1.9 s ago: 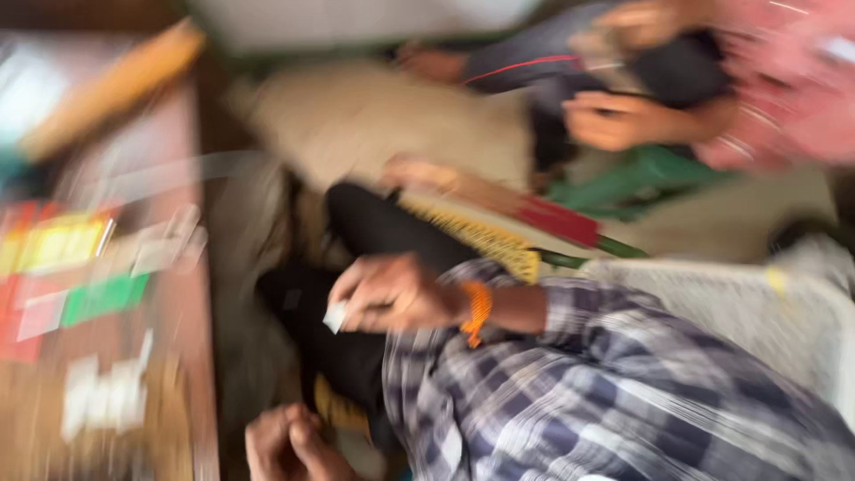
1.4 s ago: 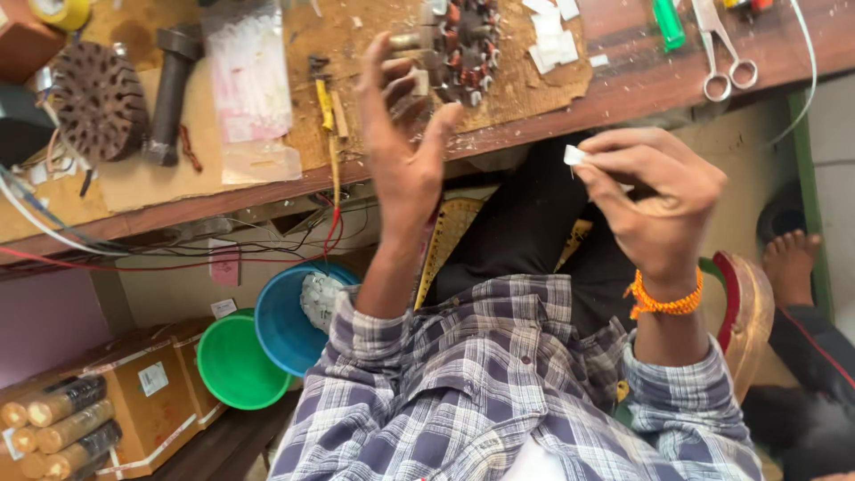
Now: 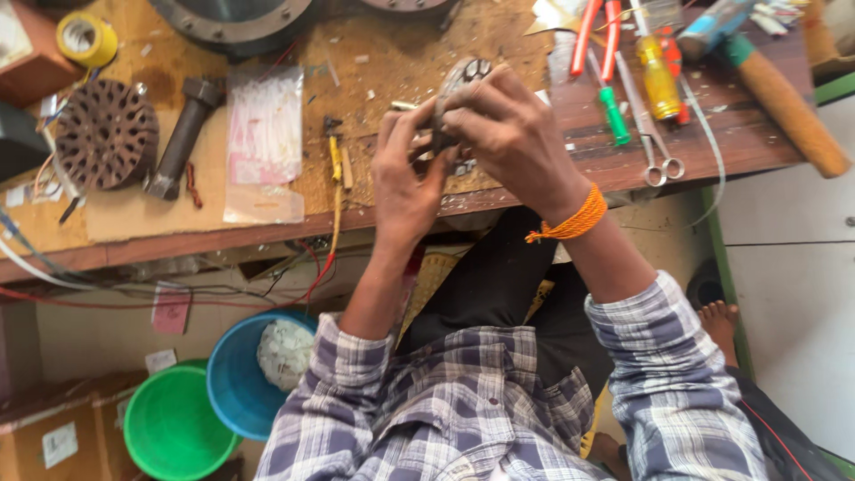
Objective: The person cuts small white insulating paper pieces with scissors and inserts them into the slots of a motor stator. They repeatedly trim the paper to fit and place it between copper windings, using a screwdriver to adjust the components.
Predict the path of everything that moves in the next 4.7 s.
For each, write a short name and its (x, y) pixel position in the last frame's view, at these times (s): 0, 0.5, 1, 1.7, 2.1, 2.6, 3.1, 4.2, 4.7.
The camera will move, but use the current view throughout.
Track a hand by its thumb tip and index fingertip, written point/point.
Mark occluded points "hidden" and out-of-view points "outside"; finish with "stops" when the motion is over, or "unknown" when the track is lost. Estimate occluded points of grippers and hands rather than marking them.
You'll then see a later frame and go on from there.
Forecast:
motor stator with copper windings: (461, 104) (469, 117) stops
steel scissors: (648, 130) (648, 130) (648, 130) (648, 130) (648, 130) (648, 130) (648, 130) (694, 264) (590, 291)
small white insulating paper piece: hidden hidden hidden hidden hidden (590, 132) (543, 242) (577, 233) (583, 245)
left hand: (458, 149)/(438, 96) (459, 129)/(423, 112) (402, 125)/(397, 114) (404, 134)/(398, 120) (423, 145)/(405, 118) (424, 202)/(424, 185) (549, 254)/(558, 222) (570, 230)/(574, 223) (580, 237)/(581, 234)
right hand: (454, 131)/(448, 119) outside outside outside (626, 176)/(616, 161) (594, 161)/(593, 137) (559, 247)/(565, 241) (606, 289)/(604, 251) (566, 356)/(547, 309)

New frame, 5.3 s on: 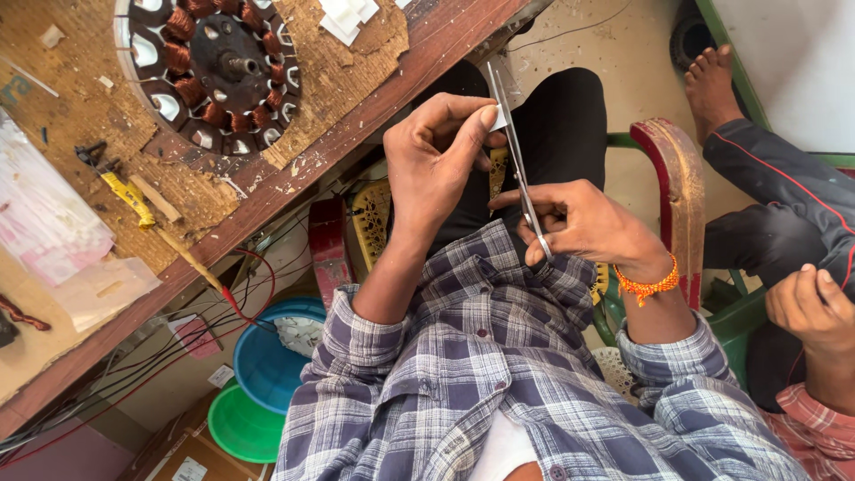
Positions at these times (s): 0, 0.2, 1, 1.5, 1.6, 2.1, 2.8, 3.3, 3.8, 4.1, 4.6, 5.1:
motor stator with copper windings: (208, 61) (208, 61) (208, 61) (208, 61) (208, 61) (208, 61) (208, 61) (208, 61) (208, 61) (208, 61) (208, 61) (196, 97)
steel scissors: (520, 171) (521, 165) (533, 165) (553, 136) (570, 100) outside outside stops
small white insulating paper piece: (498, 118) (503, 119) (516, 127) (515, 123) (493, 101) (508, 116) (510, 98) (476, 147) (425, 157) (434, 146) (353, 133) (186, 63)
left hand: (488, 110)/(493, 106) (493, 113)/(499, 109) (506, 117)/(509, 121) (500, 113)/(509, 112) (481, 94)/(489, 90) (502, 113)/(499, 110) (500, 108)/(496, 109) (464, 167)/(464, 147) (421, 162)/(417, 177) (431, 151)/(422, 158) (287, 156)/(224, 133) (242, 92)/(166, 55)
right hand: (522, 264)/(493, 208) (525, 262)/(500, 206) (532, 262)/(513, 214) (546, 217)/(531, 189) (565, 190)/(557, 131) outside (522, 101)/(523, 82) (480, 124)/(485, 118) (435, 171)/(438, 146) (440, 149)/(444, 135) (369, 134)/(381, 122) (203, 64)/(206, 60)

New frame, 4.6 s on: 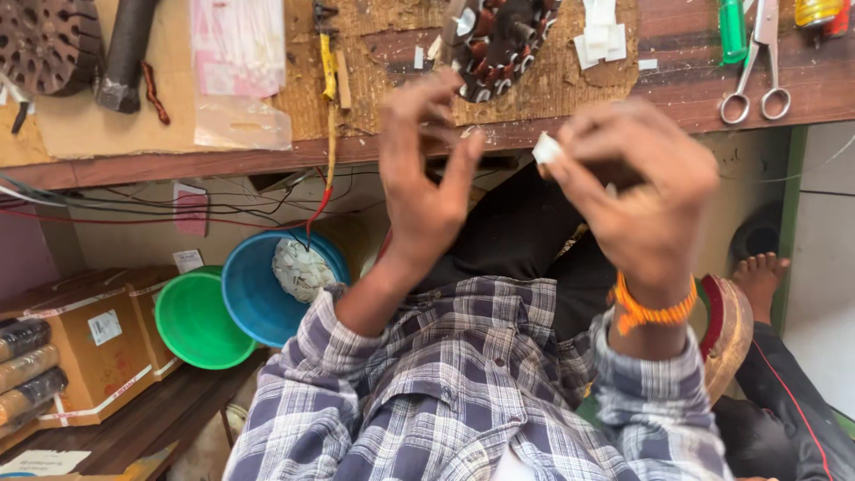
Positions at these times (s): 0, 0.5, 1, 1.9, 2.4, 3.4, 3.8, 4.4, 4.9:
motor stator with copper windings: (502, 37) (460, 46) outside outside (516, 2) (511, 16) stops
steel scissors: (761, 47) (761, 47) (761, 47) (761, 47) (761, 47) (761, 47) (761, 47) (699, 103) (627, 227)
small white insulating paper piece: (546, 150) (475, 18) outside hidden hidden hidden hidden hidden hidden
small white insulating paper piece: hidden hidden hidden hidden hidden (603, 124) (568, 240) (552, 227) (560, 201)
left hand: (477, 132)/(451, 84) (471, 61)/(457, 1) (477, 35)/outside (511, 13)/outside outside (550, 162)/(574, 84) (554, 237)/(568, 229) (550, 229)/(562, 215) (553, 193)/(561, 186)
right hand: (557, 158)/(578, 156) (486, 27)/(493, 26) outside/(497, 2) (510, 69)/(533, 18) (653, 73)/(653, 61) (626, 116)/(650, 24) (687, 147)/(740, 110) (665, 172)/(723, 110) (573, 274)/(571, 259)

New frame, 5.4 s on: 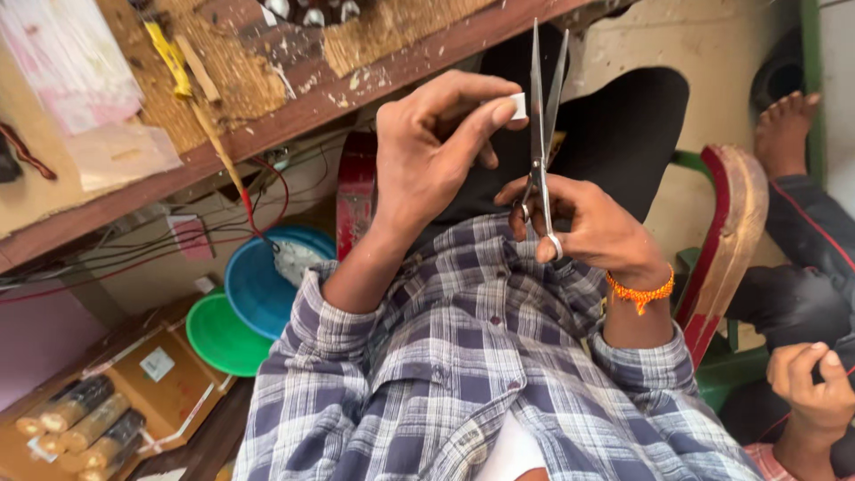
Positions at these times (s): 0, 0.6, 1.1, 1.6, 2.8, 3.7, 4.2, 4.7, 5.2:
motor stator with copper windings: (307, 9) (307, 9) (307, 9) (307, 9) (307, 9) (307, 9) (307, 9) outside outside
steel scissors: (540, 154) (526, 177) (550, 173) (555, 164) outside stops
small white insulating paper piece: (517, 106) (521, 122) (546, 130) (552, 123) (491, 156) (515, 171) (531, 132) (572, 115) (583, 76)
left hand: (502, 101)/(509, 88) (516, 115)/(512, 115) (538, 120)/(541, 119) (550, 110)/(549, 115) (484, 159)/(481, 156) (523, 191)/(489, 189) (440, 107)/(451, 107) outside outside
right hand: (532, 258)/(502, 202) (516, 277)/(491, 221) (531, 276)/(510, 221) (530, 260)/(524, 224) (534, 104)/(529, 78) (526, 187)/(532, 165) (539, 140)/(544, 139) (589, 121)/(595, 121) (595, 73)/(648, 25)

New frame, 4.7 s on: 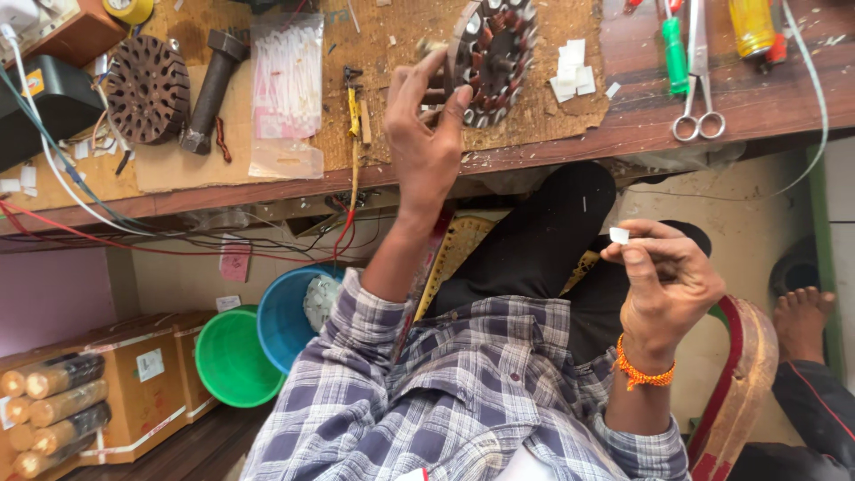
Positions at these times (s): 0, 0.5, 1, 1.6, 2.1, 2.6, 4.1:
motor stator with copper windings: (490, 59) (499, 75) (533, 76) (530, 64) (500, 58) (496, 61) (472, 57)
small white insulating paper piece: (619, 235) (633, 207) (549, 96) (519, 66) (612, 175) (566, 224) (466, 58)
left hand: (468, 89)/(449, 50) (482, 106)/(455, 39) (513, 114)/(499, 82) (512, 105)/(502, 76) (469, 73)/(443, 44) (505, 169)/(492, 132) (445, 99)/(411, 42)
right hand: (632, 243)/(636, 244) (642, 208)/(685, 186) (557, 107)/(573, 107) (531, 76)/(541, 78) (612, 193)/(613, 177) (572, 223)/(578, 198) (477, 65)/(480, 58)

